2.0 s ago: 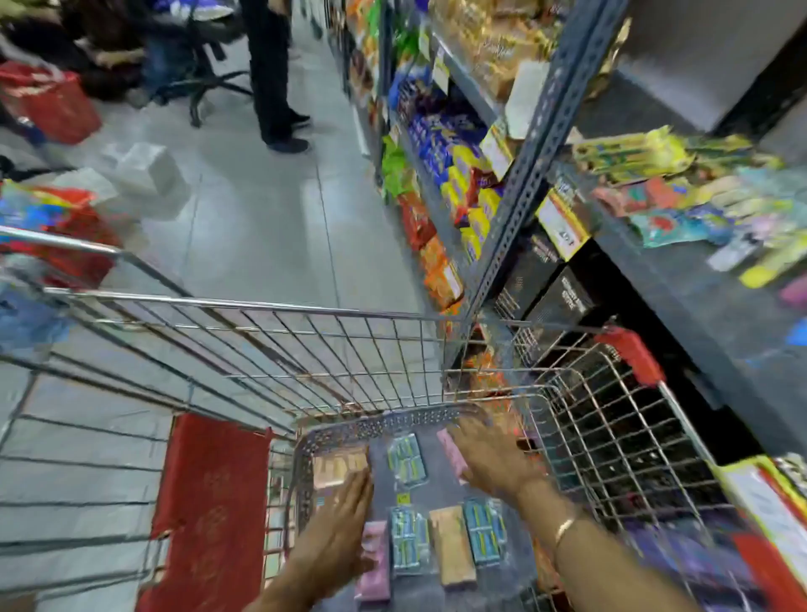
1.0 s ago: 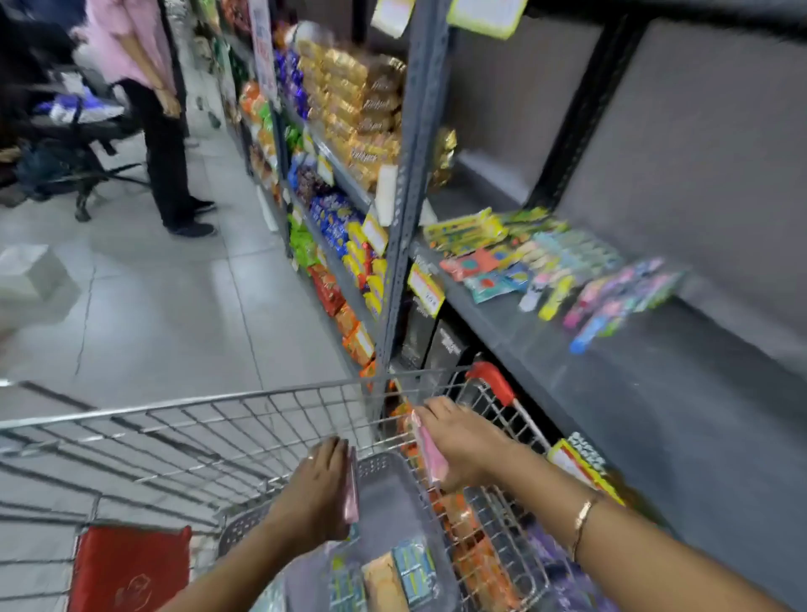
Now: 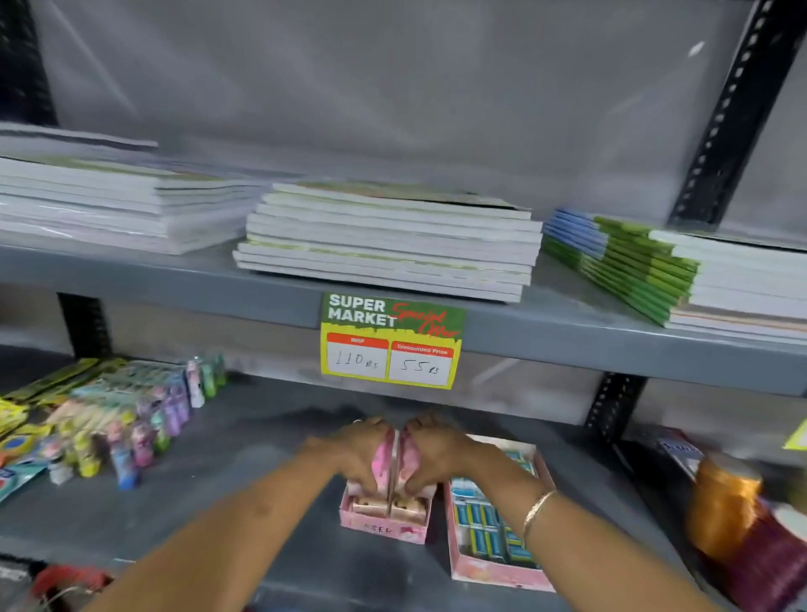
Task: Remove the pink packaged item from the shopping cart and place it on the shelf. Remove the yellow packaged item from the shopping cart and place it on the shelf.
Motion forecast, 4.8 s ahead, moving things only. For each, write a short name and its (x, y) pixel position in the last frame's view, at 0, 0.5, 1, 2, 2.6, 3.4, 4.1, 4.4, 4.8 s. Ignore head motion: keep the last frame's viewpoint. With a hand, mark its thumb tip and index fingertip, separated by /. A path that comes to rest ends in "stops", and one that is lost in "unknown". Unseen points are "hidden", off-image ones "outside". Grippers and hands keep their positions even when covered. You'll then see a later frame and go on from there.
pink eraser pack: (382, 461) (387, 475) (368, 491) (368, 491) (368, 491) (368, 491) (368, 491) hidden hidden
pink eraser pack: (407, 461) (404, 478) (410, 496) (410, 496) (410, 496) (410, 496) (410, 496) hidden hidden
yellow biscuit-shaped eraser pack: hidden hidden hidden outside outside (323, 432) (385, 466) (375, 461) (375, 461)
yellow biscuit-shaped eraser pack: outside outside outside outside outside (375, 427) (409, 466) (415, 467) (415, 467)
left hand: (371, 488)/(385, 437) (375, 500)/(388, 456) (247, 484)/(223, 420) outside outside (307, 465)/(327, 431) (372, 491)/(399, 429) (366, 466)/(356, 382) (73, 592)/(11, 504)
right hand: (405, 487)/(407, 436) (401, 502)/(407, 443) (276, 460)/(285, 412) outside outside (389, 450)/(392, 427) (409, 492)/(407, 445) (392, 441)/(396, 388) (130, 540)/(136, 463)

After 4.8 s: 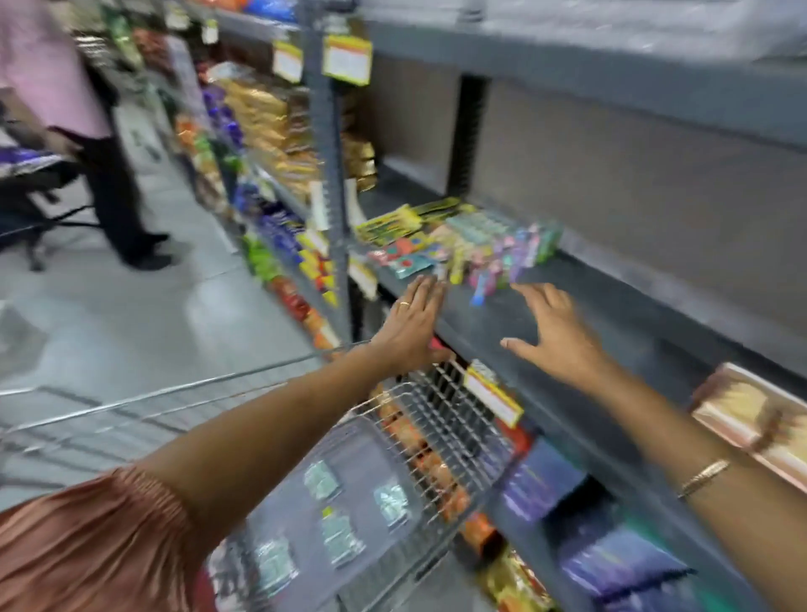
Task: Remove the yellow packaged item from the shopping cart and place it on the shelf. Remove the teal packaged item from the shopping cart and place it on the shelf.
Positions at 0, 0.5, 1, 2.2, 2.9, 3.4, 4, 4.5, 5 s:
teal striped packet: (274, 564) (274, 564) (281, 561) (729, 367) outside outside outside outside hidden
teal striped packet: (340, 539) (340, 539) (328, 545) outside outside outside outside outside hidden
left hand: (455, 350)/(438, 275) (272, 563)/(241, 503) outside/(268, 581) (721, 410)/(746, 331) outside outside outside outside (511, 361)/(509, 316)
right hand: (500, 338)/(515, 285) (314, 504)/(306, 461) (354, 573)/(342, 541) outside outside outside outside outside (591, 310)/(612, 290)

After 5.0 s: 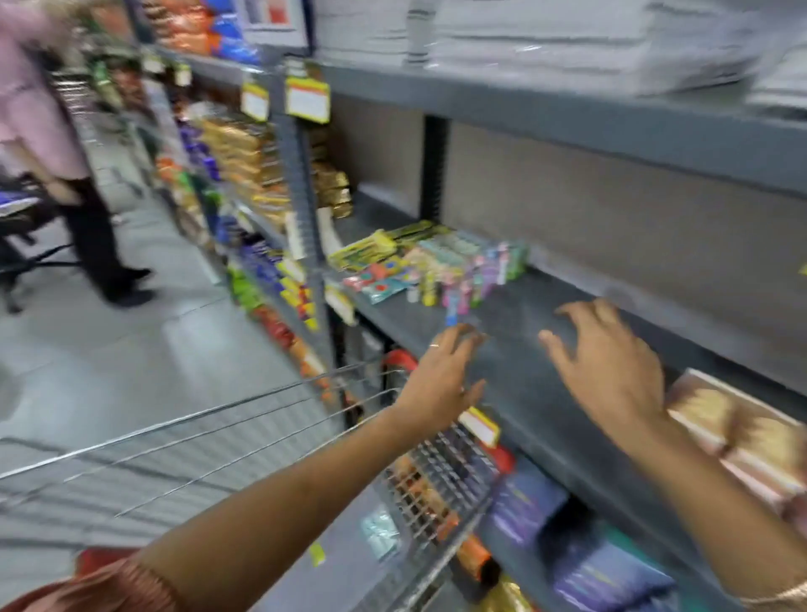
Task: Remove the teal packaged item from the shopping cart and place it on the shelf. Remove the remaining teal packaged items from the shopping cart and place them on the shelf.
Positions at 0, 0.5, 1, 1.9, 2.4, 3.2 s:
teal striped packet: hidden (297, 511) (311, 513) (494, 388) outside outside
teal striped packet: (380, 533) (380, 533) (372, 559) (577, 370) outside outside
left hand: (479, 380)/(475, 336) (288, 542)/(261, 512) (316, 567)/(301, 537) (506, 441)/(503, 373) outside outside
right hand: (547, 327)/(567, 307) (356, 539)/(360, 524) (369, 543)/(360, 517) (572, 378)/(616, 334) outside outside

